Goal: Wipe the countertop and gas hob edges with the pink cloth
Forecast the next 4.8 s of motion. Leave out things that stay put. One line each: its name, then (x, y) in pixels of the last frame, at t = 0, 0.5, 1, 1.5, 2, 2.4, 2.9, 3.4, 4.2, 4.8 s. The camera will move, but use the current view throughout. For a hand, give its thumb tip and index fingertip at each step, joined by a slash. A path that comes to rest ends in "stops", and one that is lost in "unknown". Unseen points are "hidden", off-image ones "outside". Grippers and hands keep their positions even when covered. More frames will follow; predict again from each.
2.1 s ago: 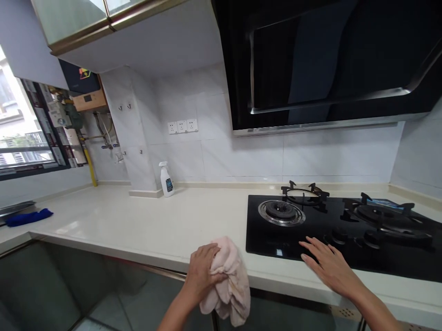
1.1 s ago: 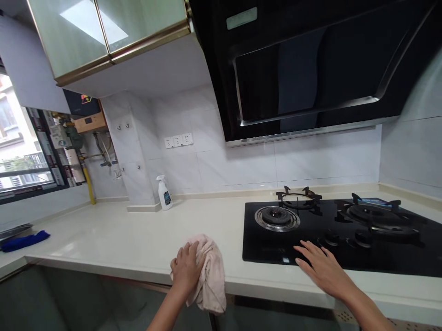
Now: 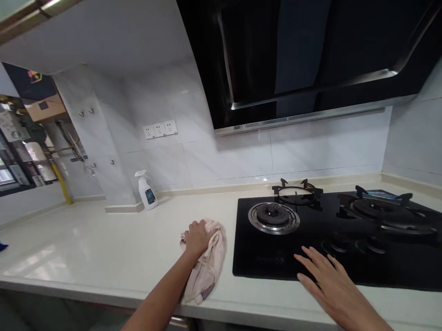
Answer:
pink cloth: (207, 258) (222, 251) (211, 279) (197, 257) (225, 232) (222, 251) (226, 285) (241, 296) (269, 285) (275, 304)
left hand: (214, 228)/(203, 222) (228, 228)/(221, 222) (212, 258)/(211, 245) (203, 230)/(200, 224) (231, 213)/(227, 210) (228, 227)/(224, 226) (227, 255)/(223, 254) (241, 263)/(236, 258) (283, 253)/(275, 238) (282, 287)/(279, 274)
right hand: (298, 280)/(294, 258) (297, 272)/(293, 256) (299, 275)/(295, 256) (297, 279)/(293, 257) (297, 274)/(293, 256) (298, 274)/(294, 255) (298, 270)/(293, 255) stops

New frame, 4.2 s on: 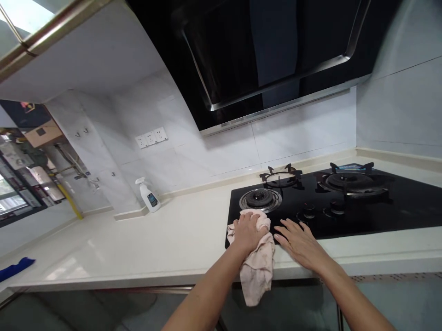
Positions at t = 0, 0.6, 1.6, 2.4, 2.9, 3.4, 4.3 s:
pink cloth: (255, 254) (257, 265) (236, 262) (198, 275) (177, 278) (240, 279) (184, 249)
left hand: (265, 228)/(259, 218) (262, 252)/(260, 243) (229, 242)/(224, 239) (190, 255)/(186, 250) (168, 261)/(162, 260) (233, 265)/(227, 261) (175, 227)/(175, 231)

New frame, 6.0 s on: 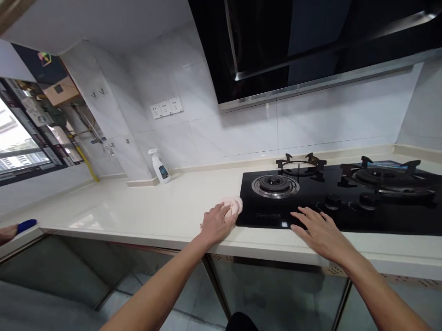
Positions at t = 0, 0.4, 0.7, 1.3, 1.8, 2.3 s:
pink cloth: (229, 211) (224, 205) (230, 192) (227, 214) (248, 263) (298, 321)
left hand: (234, 216)/(230, 208) (228, 207)/(224, 201) (236, 192)/(231, 187) (232, 221)/(228, 210) (244, 262)/(242, 251) (295, 319)/(289, 299)
right hand: (293, 226)/(291, 215) (294, 228)/(292, 216) (293, 227)/(291, 215) (297, 228)/(294, 217) outside/(306, 299) (310, 318)/(298, 296)

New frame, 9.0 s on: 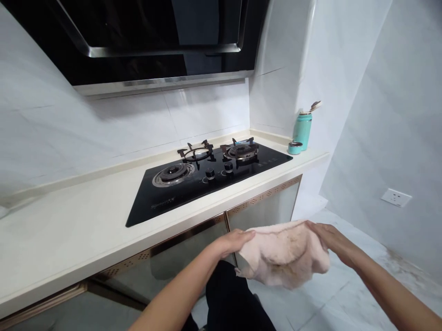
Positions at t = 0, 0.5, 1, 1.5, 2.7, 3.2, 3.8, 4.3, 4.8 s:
pink cloth: (285, 255) (280, 246) (276, 255) (267, 240) (261, 262) (270, 217) (277, 178) (216, 207) (249, 195)
left hand: (257, 232)/(249, 248) (285, 249)/(287, 233) (254, 225)/(256, 220) (243, 218)/(243, 214) (255, 259)/(257, 252) (210, 198)/(214, 201) (178, 209)/(176, 200) stops
right hand: (303, 222)/(313, 240) (297, 240)/(289, 243) (289, 224)/(281, 219) (277, 215)/(269, 204) (276, 275)/(271, 261) unknown

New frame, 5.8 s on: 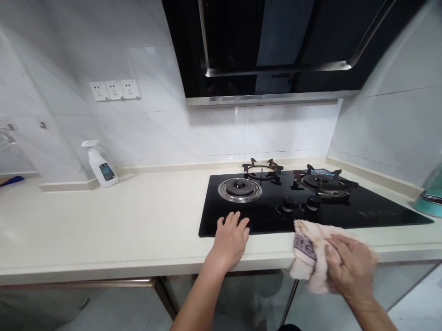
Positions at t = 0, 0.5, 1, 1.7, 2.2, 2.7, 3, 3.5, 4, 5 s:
pink cloth: (326, 256) (262, 261) (269, 265) (291, 265) (192, 270) (209, 268) (293, 264) (259, 266) (209, 271) (142, 279)
left hand: (247, 229)/(249, 220) (234, 221)/(240, 213) (282, 293)/(272, 239) (315, 279)/(302, 236) (183, 279)/(188, 243) (210, 277)/(209, 242) (307, 279)/(291, 239) (264, 279)/(259, 243) (216, 276)/(206, 246) (175, 260)/(167, 246)
right hand: (326, 247)/(322, 243) (256, 254)/(254, 246) (292, 240)/(278, 236) (302, 221)/(308, 236) (302, 223)/(311, 240) (305, 223)/(313, 240) (308, 221)/(316, 239) (307, 222)/(317, 240) (305, 226)/(317, 244) (305, 226)/(318, 243)

